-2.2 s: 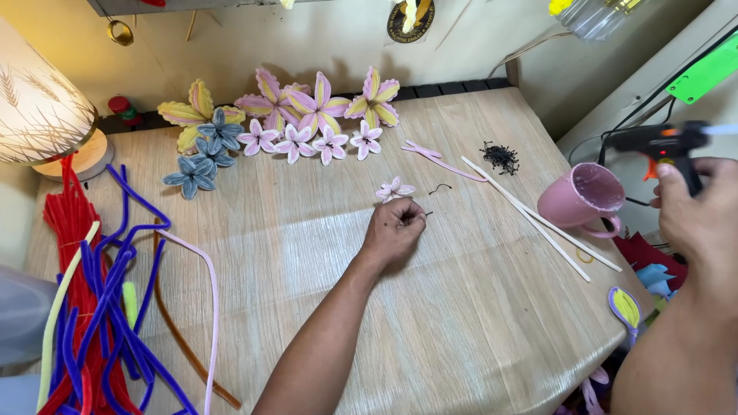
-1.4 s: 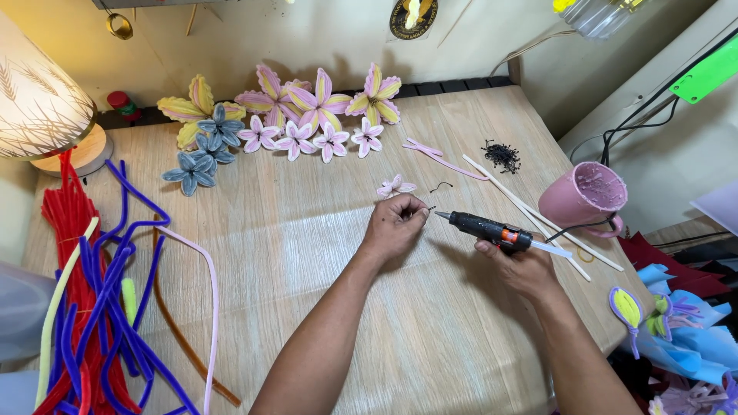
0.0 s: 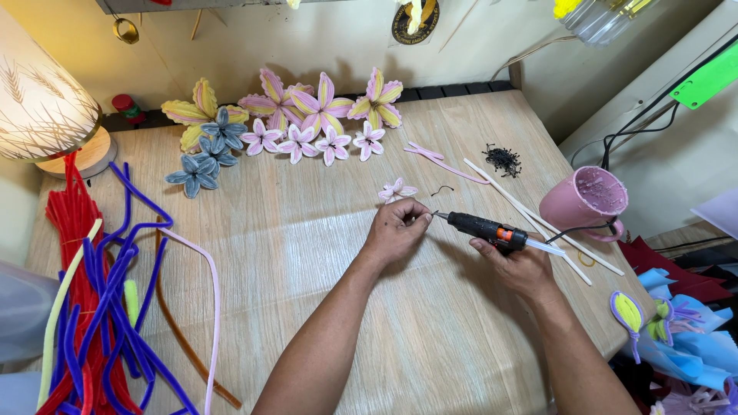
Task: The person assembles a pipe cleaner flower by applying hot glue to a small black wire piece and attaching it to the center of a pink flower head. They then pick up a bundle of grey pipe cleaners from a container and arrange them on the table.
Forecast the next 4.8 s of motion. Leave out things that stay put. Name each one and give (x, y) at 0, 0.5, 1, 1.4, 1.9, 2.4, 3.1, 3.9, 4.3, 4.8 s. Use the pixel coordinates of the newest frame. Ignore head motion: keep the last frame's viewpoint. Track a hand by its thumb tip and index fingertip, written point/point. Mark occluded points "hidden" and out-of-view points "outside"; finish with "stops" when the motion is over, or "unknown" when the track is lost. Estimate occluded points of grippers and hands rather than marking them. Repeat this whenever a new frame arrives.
black hot glue gun: (488, 231) (534, 213) (602, 183) (610, 185) stops
small black wire stamen bunch: (431, 214) (434, 214) (433, 214) (437, 221) (434, 223) (442, 219) (452, 214) (440, 216) (438, 221) (444, 222)
left hand: (426, 218)/(430, 218) (427, 218)/(431, 216) (427, 217)/(428, 221) (430, 224)/(435, 223) (430, 228)/(433, 229) (431, 223)/(427, 231) (427, 214)/(435, 212) (423, 219)/(435, 205) (433, 226)/(443, 208) (438, 226)/(443, 220)
right hand: (477, 238)/(485, 248) (521, 231)/(540, 241) (603, 189)/(628, 184) (454, 237)/(453, 209) (437, 228)/(431, 223) (445, 217)/(437, 228) (460, 207)/(454, 227) (450, 212)/(442, 228) (446, 215)/(442, 230) (453, 207)/(444, 238)

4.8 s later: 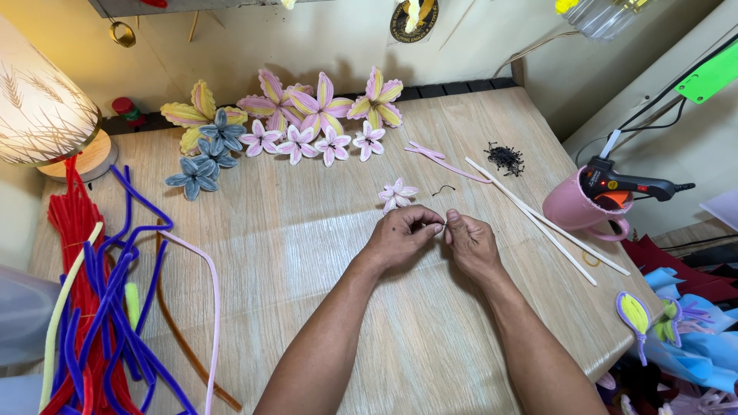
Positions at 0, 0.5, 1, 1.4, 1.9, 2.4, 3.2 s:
small black wire stamen bunch: (444, 224) (440, 221) (440, 215) (435, 212) (438, 215) (437, 217) (428, 229)
left hand: (438, 228)/(443, 221) (432, 223)/(436, 215) (436, 221)/(440, 214) (431, 220)/(433, 215) (431, 221)/(433, 215) (425, 214)/(429, 209) (376, 180)/(377, 202)
right hand: (453, 208)/(445, 240) (447, 225)/(443, 223) (437, 224)/(437, 219) (440, 224)/(438, 210) (437, 224)/(439, 213) (443, 222)/(444, 220) (414, 190)/(410, 181)

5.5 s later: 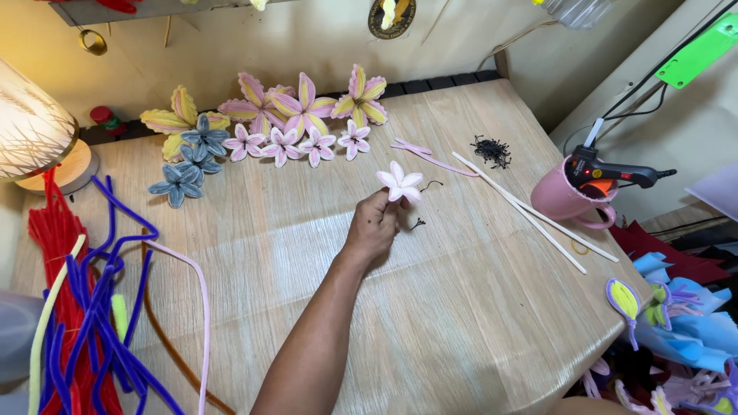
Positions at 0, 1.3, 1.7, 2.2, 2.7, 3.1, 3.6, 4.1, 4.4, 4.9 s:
black hot glue gun: (597, 172) (538, 180) (484, 207) (467, 207) (461, 209) (459, 210) (475, 212) (470, 215) stops
pale pink pipe cleaner flower: (400, 184) (410, 188) (413, 191) (417, 194) stops
left hand: (396, 196)/(407, 207) (398, 201)/(405, 206) (403, 200)/(415, 199) (406, 202)/(420, 200) (408, 203)/(420, 201) stops
right hand: (671, 374)/(646, 359) (514, 205)/(508, 190) (472, 215)/(474, 241) (461, 213)/(477, 228) (454, 215)/(472, 223) (452, 217)/(470, 227) (470, 219)/(487, 237) (464, 221)/(481, 236) stops

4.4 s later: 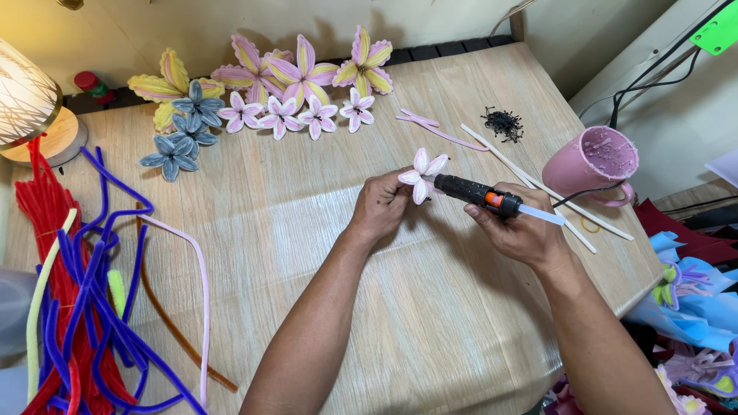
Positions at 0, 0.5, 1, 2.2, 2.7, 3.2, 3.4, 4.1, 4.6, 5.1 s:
black hot glue gun: (479, 195) (479, 195) (478, 195) (610, 143) stops
small black wire stamen bunch: (424, 200) (424, 200) (424, 200) (424, 200) hidden hidden hidden (448, 167) (430, 175) (427, 178)
pale pink pipe cleaner flower: (422, 175) (422, 174) (423, 174) (410, 161) (416, 167) (421, 173) (421, 174) (423, 170) stops
left hand: (415, 184)/(429, 177) (411, 186)/(426, 182) (411, 184)/(426, 180) (399, 173)/(406, 182) (405, 180)/(420, 172) (409, 188)/(421, 185) (408, 189)/(424, 184) (411, 181)/(415, 190) (412, 177)/(413, 190) (426, 179)/(424, 179)
right hand: (469, 200)/(491, 217) (472, 199)/(493, 216) (473, 202)/(490, 216) (476, 183)/(467, 175) (432, 193)/(433, 190) (424, 180)/(423, 173) (425, 183)/(423, 174) (453, 168)/(452, 166) (437, 177)/(438, 177) (429, 190)/(429, 190)

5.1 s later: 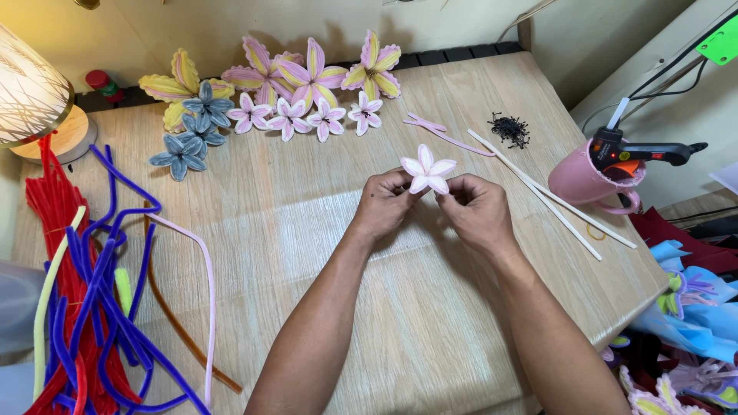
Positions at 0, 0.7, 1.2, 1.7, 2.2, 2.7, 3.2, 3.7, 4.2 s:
small black wire stamen bunch: (434, 183) (429, 186) (429, 190) (474, 170) (444, 181) (440, 182) stops
right hand: (436, 194)/(436, 194) (429, 199)/(433, 178) (435, 189)/(432, 188) (483, 172)/(480, 172) (449, 181)/(447, 180) (447, 180)/(444, 179) (444, 180)/(442, 179) stops

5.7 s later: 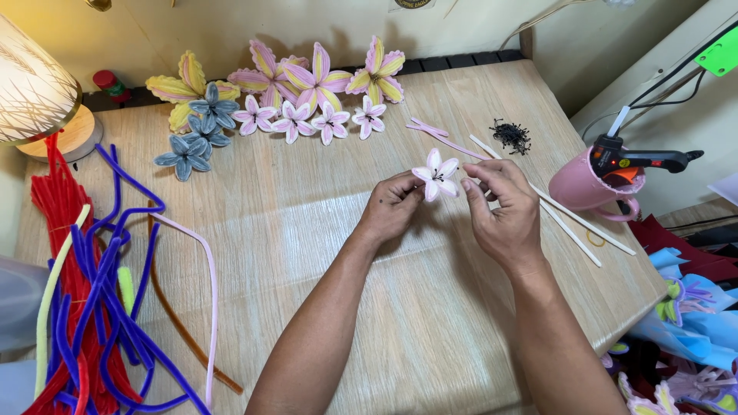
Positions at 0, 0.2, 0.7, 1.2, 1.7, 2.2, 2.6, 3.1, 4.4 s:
small black wire stamen bunch: (439, 176) (442, 181) (440, 187) (437, 188) (438, 188) (436, 180) (440, 177) (437, 176) (396, 195)
pale pink pipe cleaner flower: (436, 176) (439, 181) (436, 184) (436, 186) (436, 186) (435, 180) (437, 178) (436, 178) (396, 195)
left hand: (430, 188)/(440, 188) (432, 190)/(441, 189) (431, 193)/(442, 186) (431, 194)/(442, 191) (431, 195)/(441, 194) (425, 185)/(429, 184) (427, 189)/(430, 181) (419, 191)/(428, 191) (424, 187)/(403, 205)
right hand: (467, 180)/(464, 168) (452, 189)/(454, 176) (444, 192)/(446, 187) (442, 194)/(443, 192) (444, 192)/(443, 188) (470, 178)/(457, 187) (451, 179)/(448, 187) (452, 183)/(448, 187) (457, 176)/(445, 185)

